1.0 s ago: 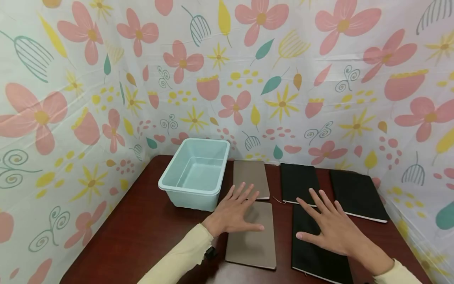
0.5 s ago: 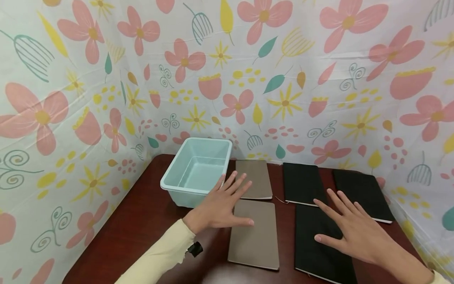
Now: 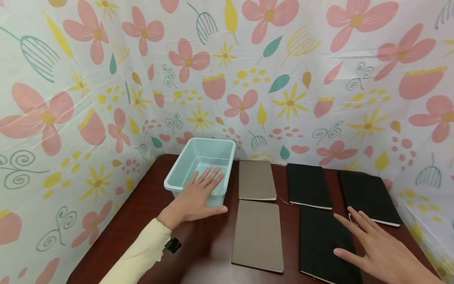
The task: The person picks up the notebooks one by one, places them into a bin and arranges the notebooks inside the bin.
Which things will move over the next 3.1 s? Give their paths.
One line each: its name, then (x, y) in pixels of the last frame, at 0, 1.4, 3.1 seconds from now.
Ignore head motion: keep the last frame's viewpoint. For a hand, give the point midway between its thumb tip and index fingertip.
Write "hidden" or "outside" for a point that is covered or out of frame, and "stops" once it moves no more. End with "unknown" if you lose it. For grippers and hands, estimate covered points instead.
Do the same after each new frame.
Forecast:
left hand: (233, 190) (188, 191) (184, 188)
right hand: (343, 232) (355, 253) unknown

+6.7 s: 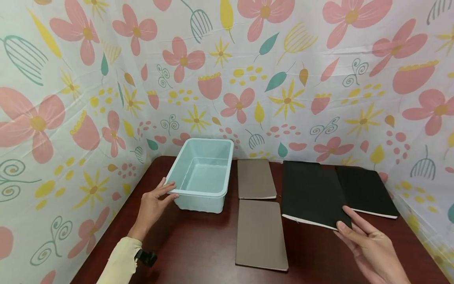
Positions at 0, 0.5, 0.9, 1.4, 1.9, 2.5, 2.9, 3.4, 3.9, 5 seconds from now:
black notebook: (314, 193) (283, 169) (255, 156) (230, 152) (212, 153) (205, 158) (202, 160) (199, 163) (199, 166) (199, 176)
right hand: (349, 214) (314, 183) (287, 166) (259, 160) (240, 158) (229, 157) (227, 158) (223, 158) (221, 161) (215, 169)

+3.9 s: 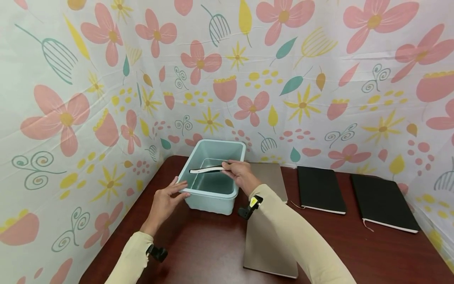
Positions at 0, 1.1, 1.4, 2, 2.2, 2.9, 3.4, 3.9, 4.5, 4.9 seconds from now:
black notebook: (211, 167) (211, 177) (214, 179) (217, 180) stops
right hand: (233, 163) (226, 171) (227, 172) (243, 166) (259, 170) (300, 195) (306, 222) (301, 242) (296, 257) (296, 261)

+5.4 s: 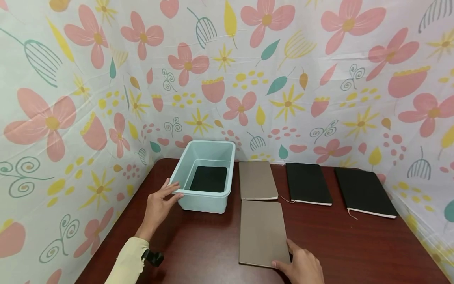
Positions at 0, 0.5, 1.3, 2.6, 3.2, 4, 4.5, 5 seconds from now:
taupe notebook: (263, 232) (263, 232) (262, 232) (262, 231) (264, 229) (273, 222) (274, 214) (274, 197)
right hand: (287, 253) (287, 253) (286, 255) (284, 248) (288, 245) (301, 239) (304, 227) (305, 210)

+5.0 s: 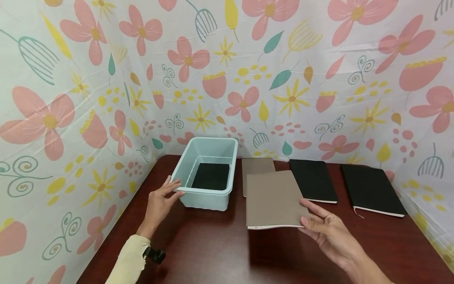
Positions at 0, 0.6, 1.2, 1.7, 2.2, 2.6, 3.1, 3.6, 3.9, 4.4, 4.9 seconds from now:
taupe notebook: (275, 200) (264, 176) (252, 161) (241, 156) (226, 155) (217, 153) (211, 155) (207, 157) (207, 159) (206, 164) (203, 171)
right hand: (308, 210) (297, 180) (283, 163) (271, 158) (254, 155) (246, 153) (237, 153) (231, 152) (229, 154) (227, 157) (220, 163)

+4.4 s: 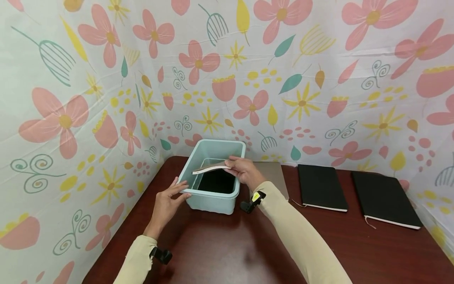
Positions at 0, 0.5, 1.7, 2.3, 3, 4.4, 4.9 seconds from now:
taupe notebook: (214, 166) (211, 173) (217, 178) stops
right hand: (234, 160) (227, 166) (246, 164) (296, 174) (356, 187) (410, 214) (410, 217)

